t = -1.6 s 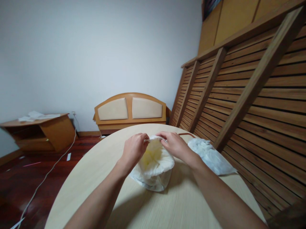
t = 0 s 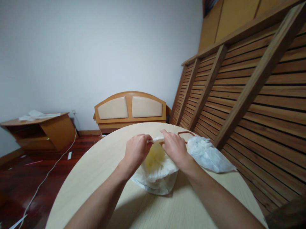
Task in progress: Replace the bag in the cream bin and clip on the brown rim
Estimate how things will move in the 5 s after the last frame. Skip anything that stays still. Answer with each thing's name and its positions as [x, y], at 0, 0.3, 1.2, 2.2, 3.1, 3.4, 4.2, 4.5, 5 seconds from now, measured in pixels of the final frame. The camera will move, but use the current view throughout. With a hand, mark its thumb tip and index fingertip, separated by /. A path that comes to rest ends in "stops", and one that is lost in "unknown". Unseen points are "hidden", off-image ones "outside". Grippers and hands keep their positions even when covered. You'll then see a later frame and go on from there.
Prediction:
left hand: [150, 143]/[151, 143] [154, 146]/[152, 140] [149, 141]/[147, 137] [155, 142]/[154, 135] [161, 150]/[162, 151] [161, 150]/[159, 149] [158, 153]/[159, 153] [159, 155]/[161, 155] [150, 139]/[149, 136]
right hand: [165, 141]/[162, 133] [167, 140]/[164, 141] [164, 139]/[161, 140] [164, 137]/[162, 138] [159, 139]/[161, 148] [159, 144]/[162, 151] [163, 131]/[159, 130] [164, 135]/[161, 133] [160, 139]/[157, 136]

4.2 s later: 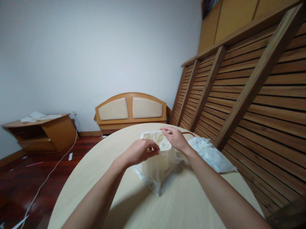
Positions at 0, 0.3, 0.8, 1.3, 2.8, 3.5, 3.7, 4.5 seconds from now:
translucent white bin liner: [158, 163] [158, 165] [156, 171] [155, 175] stops
small cream bin: [157, 160] [158, 160] [156, 163] [155, 165] stops
brown plastic rim: [188, 137] [188, 137] [188, 137] [188, 137] [179, 139] [153, 122] [147, 130] [151, 133]
left hand: [158, 152]/[159, 153] [159, 155]/[161, 155] [150, 138]/[149, 136] [150, 141]/[148, 141] [146, 138]/[144, 142] [140, 125]/[139, 127] [138, 123]/[139, 129] [142, 125]/[142, 126]
right hand: [162, 131]/[159, 130] [164, 135]/[161, 133] [160, 139]/[157, 136] [158, 141]/[157, 140] [179, 144]/[177, 144] [165, 132]/[158, 130] [161, 141]/[155, 141] [166, 125]/[166, 119]

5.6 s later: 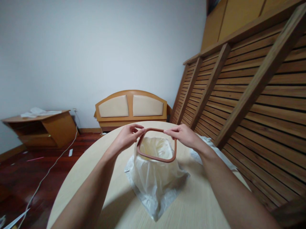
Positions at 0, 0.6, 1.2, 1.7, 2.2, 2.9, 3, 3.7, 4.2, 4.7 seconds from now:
left hand: [148, 129]/[145, 131] [142, 135]/[141, 140] [143, 135]/[141, 140] [144, 135]/[142, 137] [144, 135]/[142, 137] [145, 136]/[142, 138] [145, 136]/[142, 138] [145, 137]/[142, 138] [144, 137]/[141, 139] [142, 138]/[141, 139]
right hand: [164, 131]/[168, 139] [161, 132]/[161, 136] [161, 134]/[160, 137] [160, 135]/[160, 139] [160, 136]/[160, 139] [161, 136]/[161, 139] [161, 136]/[161, 138] [161, 136]/[161, 139] [161, 136]/[161, 139] [156, 146]/[153, 134]

